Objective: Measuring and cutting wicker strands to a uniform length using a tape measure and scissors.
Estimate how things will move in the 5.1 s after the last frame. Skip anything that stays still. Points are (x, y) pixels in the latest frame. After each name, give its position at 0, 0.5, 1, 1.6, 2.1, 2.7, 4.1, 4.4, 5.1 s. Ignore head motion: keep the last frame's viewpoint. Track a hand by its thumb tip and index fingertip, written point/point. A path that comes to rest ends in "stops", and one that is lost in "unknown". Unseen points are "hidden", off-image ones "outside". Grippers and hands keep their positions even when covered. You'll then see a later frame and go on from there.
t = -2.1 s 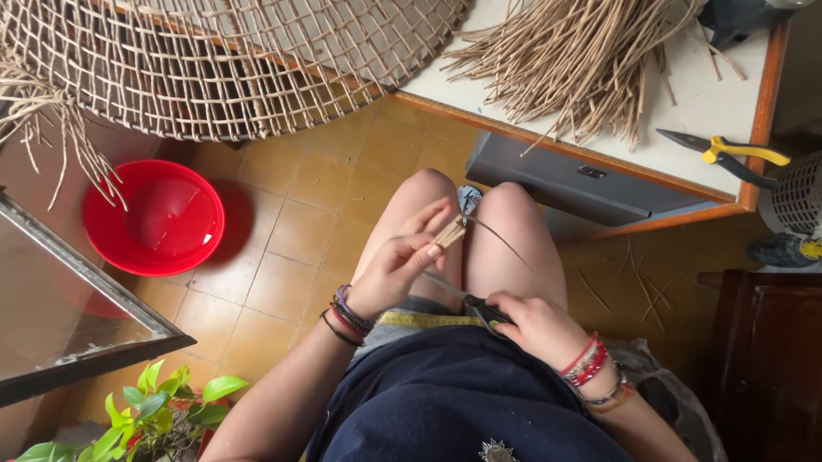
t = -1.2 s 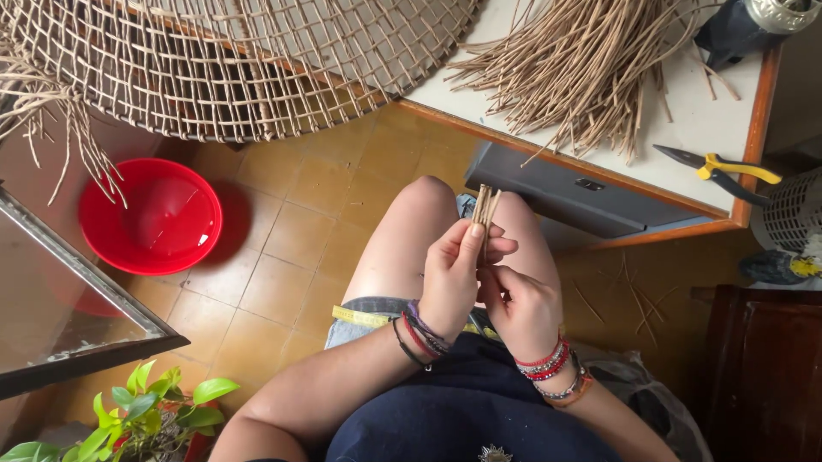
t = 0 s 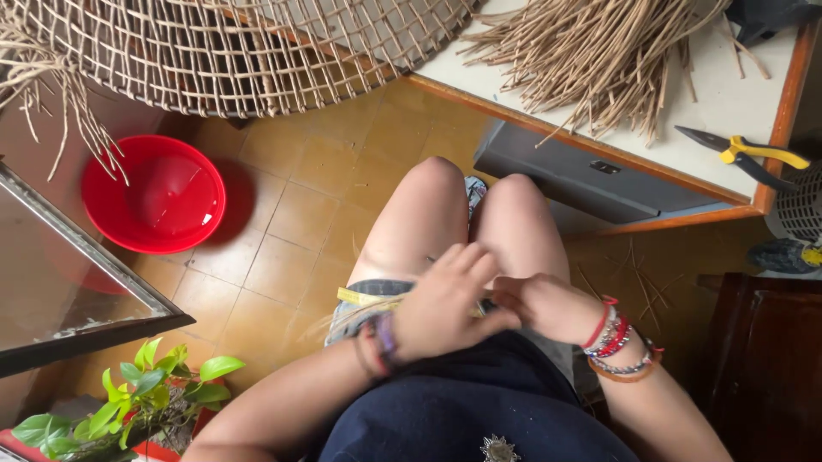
black-handled scissors: (480, 298) (480, 298) (521, 291) (524, 276) (518, 291) (481, 302) stops
bundle of cut wicker strands: (430, 298) (450, 245) (444, 223) (486, 285) (460, 246) (457, 234) (439, 199) (423, 235) (471, 245)
long wicker strand: hidden (526, 235) (546, 230) (562, 252) (516, 235) (523, 241) hidden hidden (529, 235)
left hand: (511, 315)/(494, 289) (471, 243)/(460, 254) (451, 227)/(448, 247) (489, 289)/(475, 308) (460, 255)/(460, 277) (456, 242)/(453, 272) (365, 115)/(388, 115) (333, 180)/(353, 184) (478, 252)/(467, 255)
right hand: (502, 296)/(498, 299) (519, 286)/(515, 272) (506, 324)/(503, 286) (516, 311)/(512, 307) (509, 325)/(505, 298) (500, 307)/(493, 300) (512, 263)/(508, 283) (546, 289)/(527, 274) (533, 247)/(541, 232)

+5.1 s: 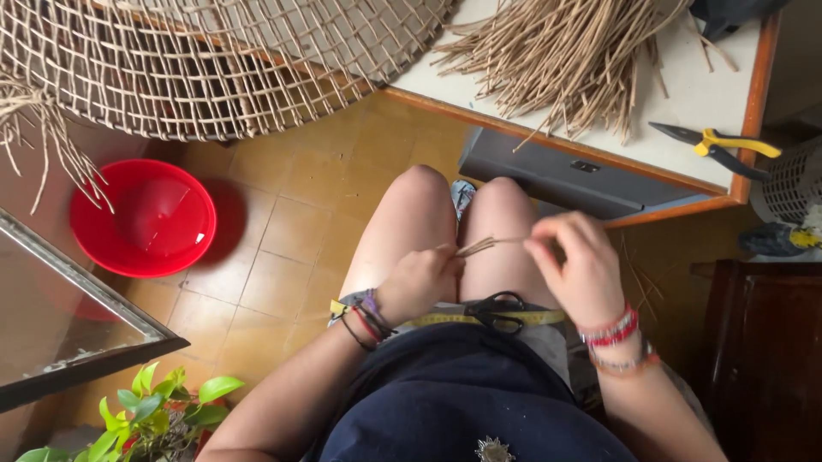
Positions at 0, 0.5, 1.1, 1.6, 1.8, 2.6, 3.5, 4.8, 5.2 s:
black-handled scissors: (478, 308) (483, 298) (500, 277) (497, 278) (503, 275) (485, 302) hidden (464, 253) (456, 253)
yellow tape measure: (447, 318) (447, 318) (447, 318) (447, 318) (447, 318) (447, 318) (447, 318) (447, 318) (471, 312)
bundle of cut wicker strands: (460, 253) (432, 240) (457, 275) (464, 293) (468, 281) (462, 234) (598, 82) hidden hidden
long wicker strand: (516, 240) (547, 243) (571, 257) (551, 252) (559, 247) (516, 235) (646, 147) (503, 268) (482, 273)
left hand: (467, 259)/(457, 263) (436, 245)/(442, 242) (466, 276)/(465, 299) (460, 302)/(455, 322) (465, 292)/(465, 309) (458, 245)/(453, 272) (543, 156)/(555, 113) (452, 280)/(454, 254) (466, 311)/(461, 303)
right hand: (520, 251)/(528, 236) (510, 317)/(494, 288) (495, 314)/(476, 289) (504, 311)/(486, 309) (510, 303)/(497, 313) (505, 273)/(515, 247) (581, 134)/(561, 117) (524, 280)/(516, 286) (494, 286)/(489, 290)

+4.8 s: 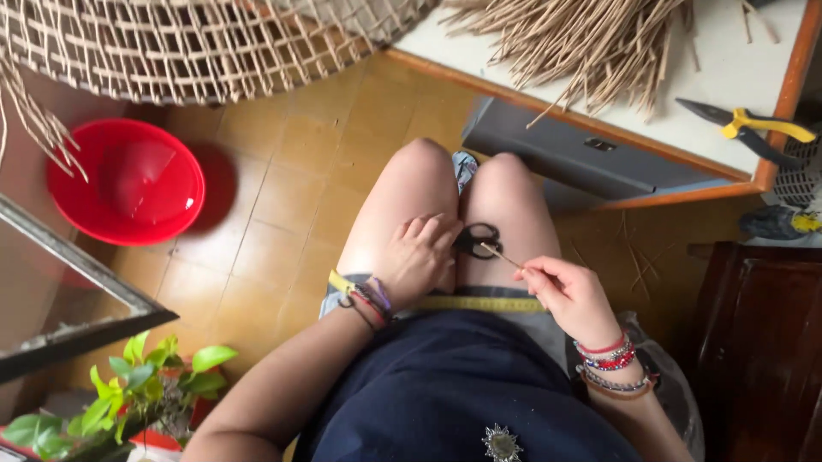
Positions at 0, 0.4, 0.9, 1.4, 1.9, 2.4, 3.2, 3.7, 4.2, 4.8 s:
yellow tape measure: (469, 303) (464, 324) (496, 295) (440, 299) (449, 290) (448, 261) (479, 300) (471, 305) (442, 310) (364, 279)
long wicker strand: (506, 259) (485, 266) (521, 271) (465, 271) (470, 266) (444, 249) (480, 290) (472, 296) (448, 297) (475, 273)
left hand: (451, 266)/(454, 239) (466, 304)/(460, 294) (437, 280)/(444, 279) (450, 276)/(448, 258) (441, 251)/(440, 242) (321, 196)/(317, 198) (468, 293)/(454, 294) (427, 292)/(410, 308) (415, 301)/(392, 317) (467, 278)/(458, 280)
right hand: (528, 273)/(519, 278) (497, 280)/(491, 283) (567, 280)/(557, 285) (506, 287)/(495, 301) (506, 288)/(494, 274) (567, 306)/(552, 315) (522, 297)/(508, 296) (528, 306)/(518, 299) (489, 300)/(487, 301) (485, 276)/(480, 272)

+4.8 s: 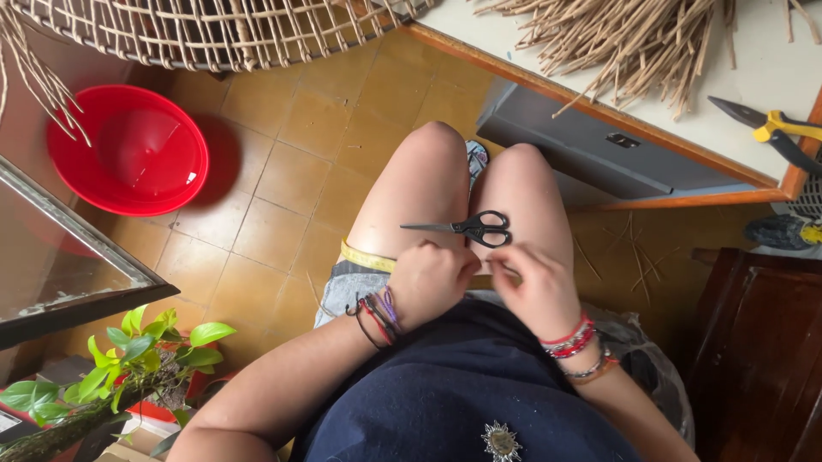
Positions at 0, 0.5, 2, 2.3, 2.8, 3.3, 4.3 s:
black-handled scissors: (467, 228) (471, 235) (481, 271) (487, 298) stops
yellow tape measure: (375, 262) (437, 278) stops
long wicker strand: (485, 262) (517, 201) (470, 217) (521, 252) (547, 242) (517, 242) (504, 267)
left hand: (477, 267)/(467, 268) (458, 197)/(459, 201) (440, 231)/(438, 258) (477, 259)/(473, 287) (540, 242)/(532, 269) (526, 245)/(534, 227) (508, 274)/(505, 224)
right hand: (496, 266)/(492, 261) (487, 240)/(472, 217) (496, 296)/(490, 265) (546, 282)/(536, 262) (551, 263)/(525, 274) (522, 271)/(514, 303) (521, 271)/(520, 278)

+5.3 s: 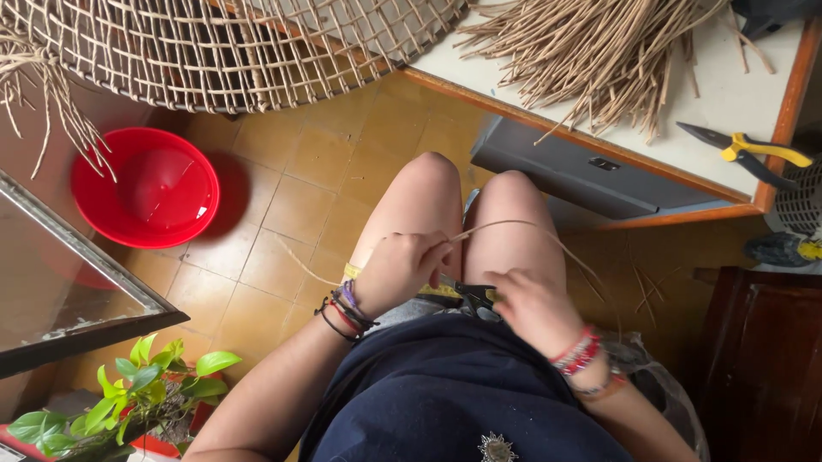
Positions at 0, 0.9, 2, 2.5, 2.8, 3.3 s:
black-handled scissors: (467, 293) (507, 296) (493, 317) (493, 317) hidden hidden
long wicker strand: (482, 227) (515, 268) (480, 254) (509, 220) (517, 219) (518, 222)
left hand: (450, 249)/(447, 265) (481, 292)/(478, 312) (463, 268)/(469, 296) (502, 213)/(526, 213) (513, 217)/(538, 215) (516, 219)/(541, 216)
right hand: (497, 303)/(489, 279) (498, 342)/(493, 312) (532, 284)/(519, 274) (519, 238)/(501, 250) (518, 238)/(501, 261) (508, 240)/(499, 268)

